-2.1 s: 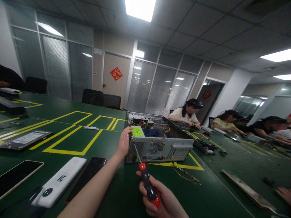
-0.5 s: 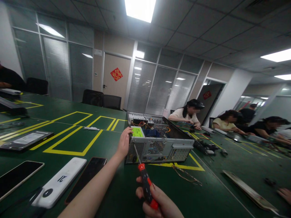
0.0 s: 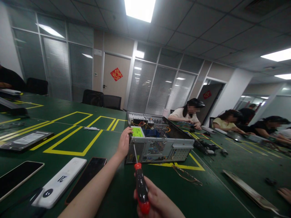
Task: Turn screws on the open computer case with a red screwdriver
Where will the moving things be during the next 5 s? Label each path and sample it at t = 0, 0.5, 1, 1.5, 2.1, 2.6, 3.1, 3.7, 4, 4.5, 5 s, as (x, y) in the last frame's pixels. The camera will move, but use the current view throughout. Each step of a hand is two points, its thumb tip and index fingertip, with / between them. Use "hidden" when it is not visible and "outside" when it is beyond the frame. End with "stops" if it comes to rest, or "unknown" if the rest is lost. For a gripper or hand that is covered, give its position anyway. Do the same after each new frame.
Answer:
red and black screwdriver: (140, 181) (145, 183) (147, 184) (148, 182) (155, 181) (161, 179) (156, 180) (158, 179) stops
right hand: (149, 193)/(135, 176) (147, 196)/(138, 183) (147, 182)/(140, 185) (148, 178)/(142, 181) (156, 170)/(148, 174) (161, 171)/(153, 172) (158, 171)/(151, 172) (159, 169)/(153, 173) (157, 171)/(151, 175) (156, 171)/(154, 178) (158, 171)/(151, 173)

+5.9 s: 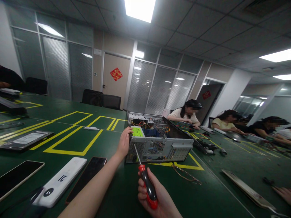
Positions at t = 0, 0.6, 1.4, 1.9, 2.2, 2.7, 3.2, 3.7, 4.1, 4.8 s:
right hand: (147, 167)/(140, 176) (145, 169)/(139, 177) (144, 172)/(138, 179) (143, 173)/(139, 182) (147, 169)/(138, 175) (146, 170)/(140, 176) (148, 167)/(143, 178) (145, 169)/(138, 176) stops

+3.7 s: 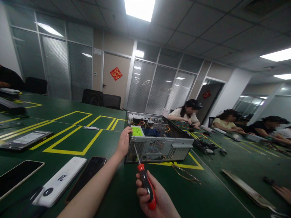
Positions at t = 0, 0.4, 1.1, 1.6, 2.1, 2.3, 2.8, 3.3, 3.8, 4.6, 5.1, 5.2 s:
red and black screwdriver: (145, 180) (146, 179) (146, 180) (146, 180) (146, 179) (146, 179) (146, 179) (154, 182) (152, 180) (153, 180) (148, 178) (149, 176)
left hand: (127, 134)/(132, 133) (127, 134)/(133, 133) (127, 134)/(133, 133) (127, 134)/(133, 133) (127, 134)/(132, 133) (127, 134)/(132, 133) (127, 134)/(132, 133) (127, 134)/(133, 133) (130, 128)/(131, 134) (129, 123)/(131, 134) stops
right hand: (145, 169)/(138, 175) (145, 172)/(139, 176) (146, 170)/(139, 176) (146, 170)/(141, 179) (146, 170)/(141, 177) (147, 169)/(142, 177) (146, 170)/(140, 176) (155, 169)/(148, 177) (153, 170)/(147, 176) (154, 170)/(148, 176) (154, 183)/(145, 169) (153, 178)/(144, 168)

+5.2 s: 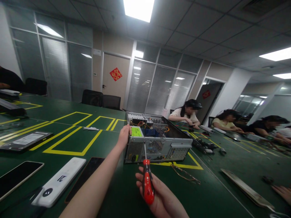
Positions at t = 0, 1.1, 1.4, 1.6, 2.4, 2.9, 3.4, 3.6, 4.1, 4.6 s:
red and black screwdriver: (148, 176) (147, 178) (156, 178) (158, 178) (166, 171) (164, 173) stops
left hand: (128, 124)/(129, 134) (124, 139)/(133, 135) (124, 142)/(132, 135) (125, 141)/(132, 135) (124, 141)/(133, 134) (125, 141)/(133, 135) (125, 146)/(132, 137) (124, 147)/(133, 137) (126, 147)/(132, 137) (128, 144)/(131, 136)
right hand: (152, 178)/(143, 169) (151, 180)/(144, 174) (156, 173)/(150, 171) (159, 172)/(152, 178) (164, 175)/(168, 167) (165, 176)/(167, 165) (165, 177)/(171, 162) (166, 176)/(169, 162) (164, 177)/(165, 165) (164, 182)/(160, 170)

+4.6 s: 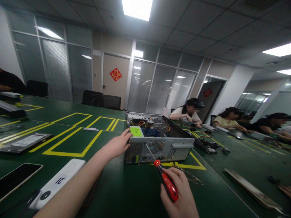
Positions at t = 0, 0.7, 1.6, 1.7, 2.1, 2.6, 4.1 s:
red and black screwdriver: (165, 176) (152, 177) (152, 171) (149, 170) (148, 174) (147, 174) (146, 177)
right hand: (165, 183)/(161, 171) (153, 186)/(149, 173) (156, 174)/(157, 158) (150, 177)/(150, 164) (150, 181)/(150, 167) (146, 181)/(151, 163) (149, 185)/(144, 168)

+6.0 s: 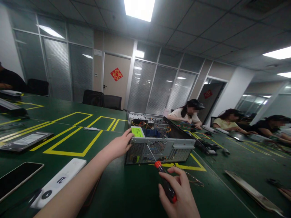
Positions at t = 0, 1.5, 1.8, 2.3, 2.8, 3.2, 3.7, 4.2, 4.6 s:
red and black screwdriver: (164, 176) (157, 182) (157, 183) (158, 182) (155, 183) (158, 182) (159, 182) (161, 182) (162, 181)
right hand: (164, 184)/(160, 175) (156, 175)/(150, 183) (159, 175)/(150, 179) (158, 173)/(152, 181) (156, 174)/(148, 178) (160, 175)/(155, 181) (161, 175)/(158, 184) (160, 173)/(156, 181) (162, 173)/(157, 175)

